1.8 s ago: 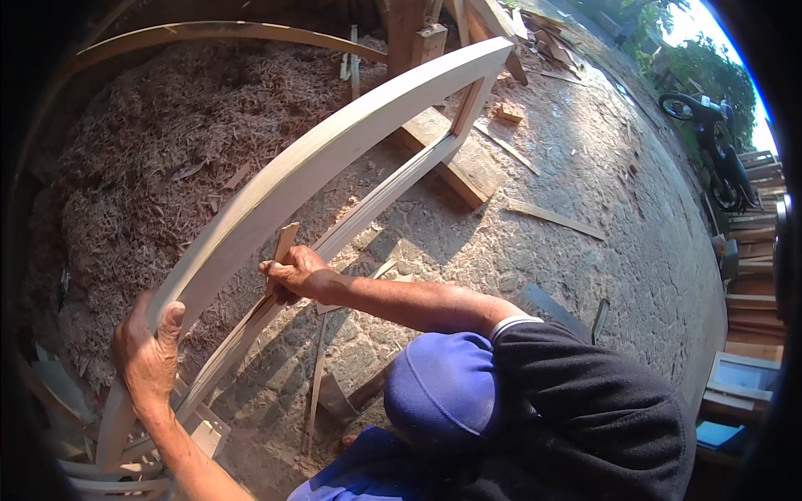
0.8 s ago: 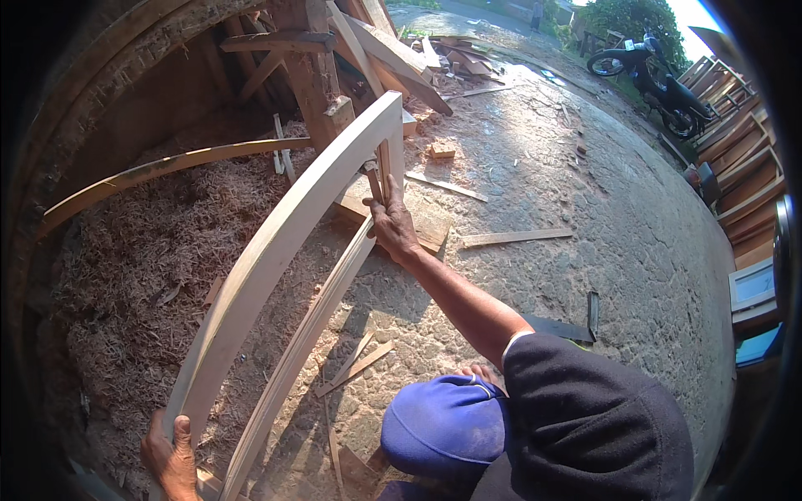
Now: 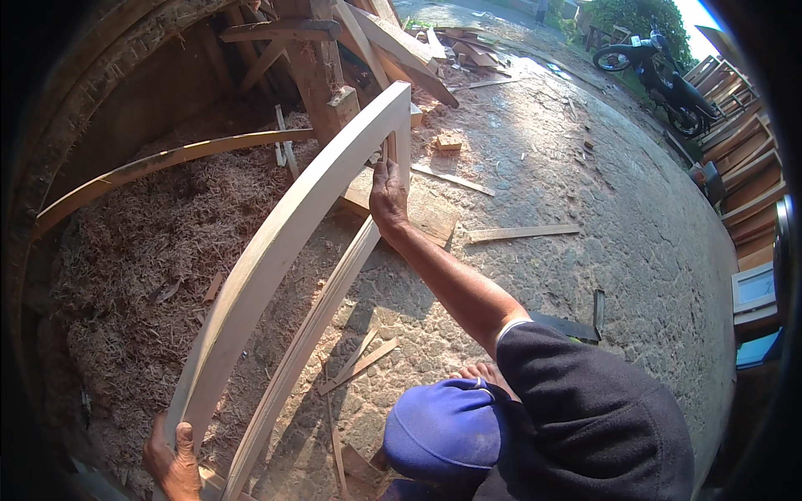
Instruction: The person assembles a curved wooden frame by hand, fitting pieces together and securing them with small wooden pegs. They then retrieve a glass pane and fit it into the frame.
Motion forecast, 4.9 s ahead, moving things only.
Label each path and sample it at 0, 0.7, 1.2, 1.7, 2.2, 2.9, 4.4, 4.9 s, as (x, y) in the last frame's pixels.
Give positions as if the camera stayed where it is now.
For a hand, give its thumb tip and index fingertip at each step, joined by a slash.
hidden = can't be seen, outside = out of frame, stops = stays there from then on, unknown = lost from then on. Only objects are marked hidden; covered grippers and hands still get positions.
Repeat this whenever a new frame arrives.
curved wooden frame: (273, 250) (274, 251) (284, 241) (281, 233) (275, 227) (246, 227) (158, 418) (151, 434)
short flat wooden stick: (386, 163) (367, 226) (366, 207) (368, 167) (367, 159) (357, 154) (197, 484) outside
left hand: (186, 424)/(174, 421) (191, 424)/(175, 424) (193, 425)/(184, 425) (184, 429)/(181, 423) (176, 412)/(163, 406) (157, 386)/(151, 396) (155, 416)/(150, 419) (155, 412)/(150, 410)
right hand: (378, 160)/(377, 164) (387, 192)/(374, 209) (381, 182)/(368, 186) (363, 160)/(358, 169) (361, 153)/(357, 160) (351, 150)/(354, 146) (207, 489)/(202, 483) outside

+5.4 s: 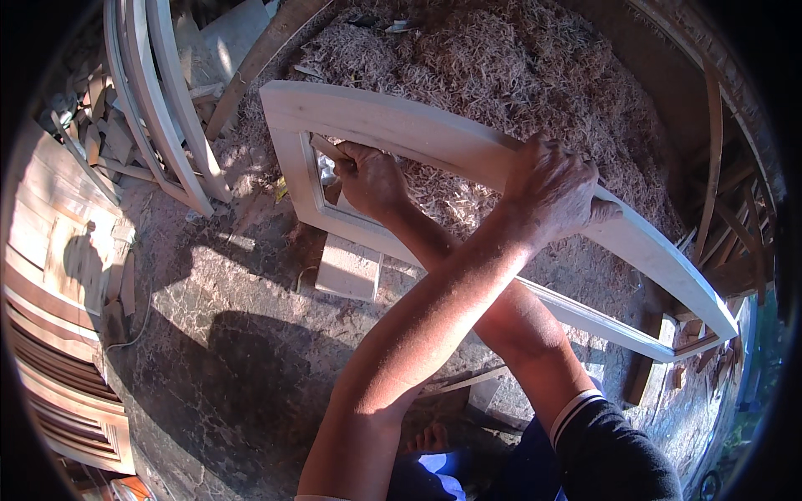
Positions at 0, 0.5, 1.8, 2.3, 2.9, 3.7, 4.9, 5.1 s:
curved wooden frame: (526, 172) (529, 171) (522, 157) (545, 149) (555, 152) (553, 144) (545, 137) (545, 138)
short flat wooden stick: (333, 152) (335, 152) (356, 150) (356, 141) (351, 134) (373, 149) (411, 145) (411, 143)
left hand: (618, 220)/(576, 176) (617, 220)/(576, 179) (614, 206)/(569, 174) (606, 205)/(579, 182) (599, 210)/(572, 188) (607, 196)/(580, 178) (612, 178)/(583, 165) (610, 178)/(580, 165)
right hand: (342, 164)/(336, 156) (340, 162)/(335, 157) (359, 158)/(351, 141) (354, 149)/(344, 136) (347, 142)/(338, 131) (370, 156)/(363, 137) (408, 148)/(398, 130) (408, 148)/(399, 129)

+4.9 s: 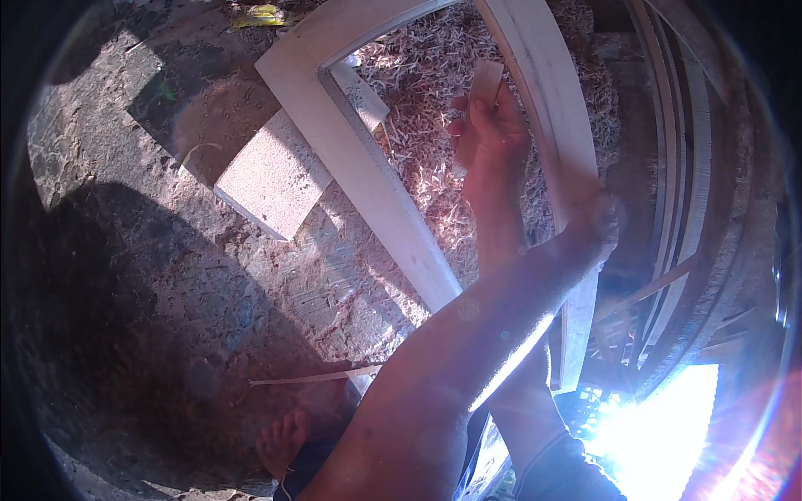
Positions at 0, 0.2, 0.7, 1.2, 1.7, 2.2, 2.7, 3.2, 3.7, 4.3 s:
curved wooden frame: (576, 200) (577, 202) (578, 202) (579, 215) (579, 299) (549, 298) (545, 312) (551, 308) stops
short flat wooden stick: (480, 100) (483, 99) (485, 96) (447, 37) (538, 310) (535, 389) (536, 383) (537, 380) (537, 380) (534, 339)
left hand: (604, 272)/(591, 247) (602, 270)/(589, 245) (594, 269)/(581, 245) (590, 273)/(576, 250) (589, 262)/(576, 226) (584, 239)/(568, 196) (584, 272)/(573, 220) stops
right hand: (477, 100)/(479, 74) (478, 100)/(481, 75) (477, 97)/(486, 70) (439, 32)/(432, 19) (518, 304)/(517, 292) (536, 389)/(535, 384) (539, 381)/(540, 376) (539, 379)/(540, 374) (540, 378)/(541, 374) (527, 331)/(515, 326)

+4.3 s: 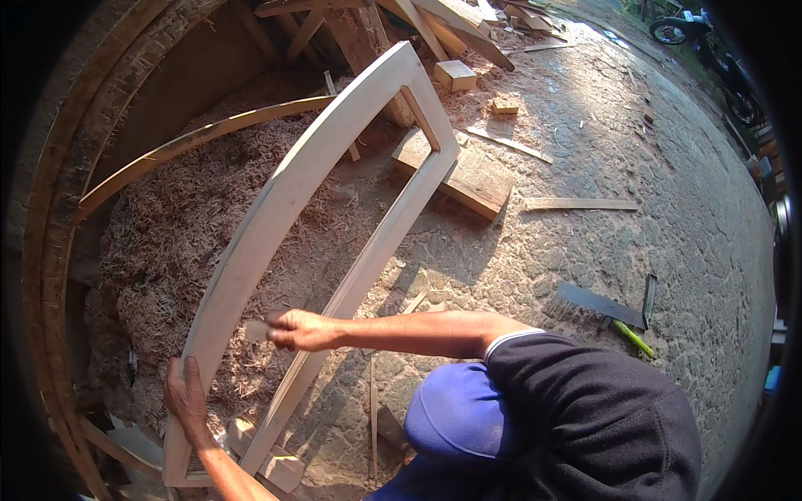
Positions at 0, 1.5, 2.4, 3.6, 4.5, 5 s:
curved wooden frame: (263, 228) (303, 229) (329, 171) (351, 180) (333, 225) (253, 339)
short flat wooden stick: (269, 332) (452, 360) (458, 366) stops
hatchet with wooden handle: (393, 433) (393, 433) (458, 278) (468, 177) (447, 274) (378, 414)
left hand: (190, 356)/(185, 366) (287, 286)/(247, 288) (313, 227)/(270, 235) (333, 236)/(280, 246) (314, 276)/(269, 292) (195, 449)/(183, 441)
right hand: (271, 331)/(279, 330) (447, 400)/(430, 389) (482, 315)/(478, 294) (463, 203)/(472, 193) (452, 301)/(449, 279) (409, 390)/(386, 385)

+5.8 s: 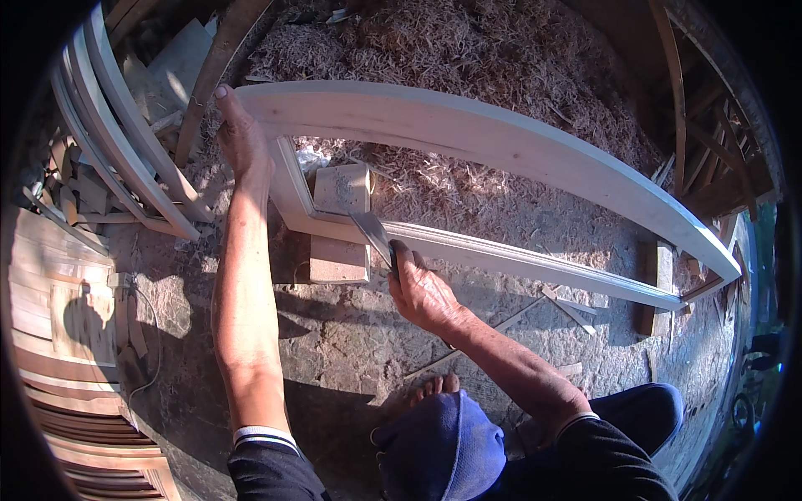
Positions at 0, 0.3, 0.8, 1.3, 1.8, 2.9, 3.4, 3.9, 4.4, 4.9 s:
curved wooden frame: (482, 132) (478, 127) (486, 151) (499, 163) (509, 160) (672, 254) (757, 159) hidden (688, 193) (626, 204)
hatchet with wooden handle: (385, 248) (368, 237) (368, 244) (362, 271) (391, 317) (474, 348) stops
left hand: (217, 90)/(242, 101) (224, 82)/(258, 91) (211, 102)/(251, 99) (213, 115)/(235, 115) (199, 107)/(218, 102) (521, 256)/(524, 255) (583, 53)/(471, 6) unknown
right hand: (394, 279)/(399, 244) (374, 269)/(384, 229) (388, 283)/(385, 242) (388, 298)/(382, 262) (407, 337)/(402, 310) (628, 262)/(659, 220) unknown

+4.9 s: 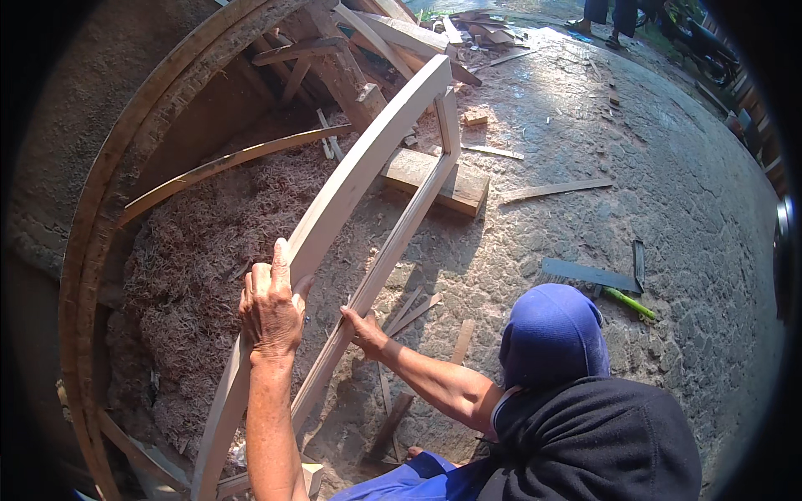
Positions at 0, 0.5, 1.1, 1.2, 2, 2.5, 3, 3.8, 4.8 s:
curved wooden frame: (291, 269) (295, 271) (290, 288) (293, 286) (247, 284) (223, 305) (269, 332) (248, 327) (231, 379)
left hand: (301, 284)/(275, 239) (237, 393)/(211, 392) (327, 385)/(314, 383) (326, 386)/(315, 384) (328, 382)/(320, 380) (332, 378)/(323, 373) (332, 378)/(323, 375) (332, 376)/(324, 372) (216, 492)/(210, 478)
right hand: (339, 307)/(348, 308) (363, 229)/(358, 227) (306, 217)/(312, 220) (312, 218)/(316, 218) (323, 93)/(288, 101) (296, 72)/(281, 76) (311, 192)/(324, 185) (276, 161)/(297, 141) (312, 164)/(314, 160)

